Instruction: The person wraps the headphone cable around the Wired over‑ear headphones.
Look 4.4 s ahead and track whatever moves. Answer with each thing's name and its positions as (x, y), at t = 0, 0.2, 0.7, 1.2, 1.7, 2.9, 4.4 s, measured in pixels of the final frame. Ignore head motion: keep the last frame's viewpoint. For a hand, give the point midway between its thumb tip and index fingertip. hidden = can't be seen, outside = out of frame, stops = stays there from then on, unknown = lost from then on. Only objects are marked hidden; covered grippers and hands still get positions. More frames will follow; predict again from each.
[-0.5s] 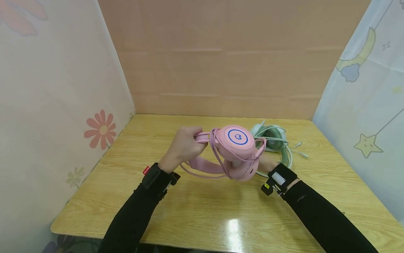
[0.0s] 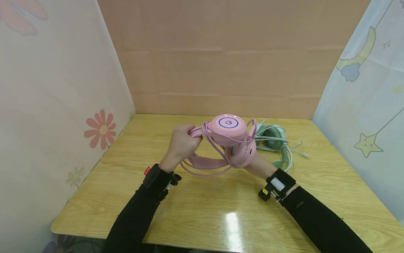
pink wired over-ear headphones: (221, 144) (219, 143) (217, 141) (215, 137) (213, 136) (210, 136) (206, 140)

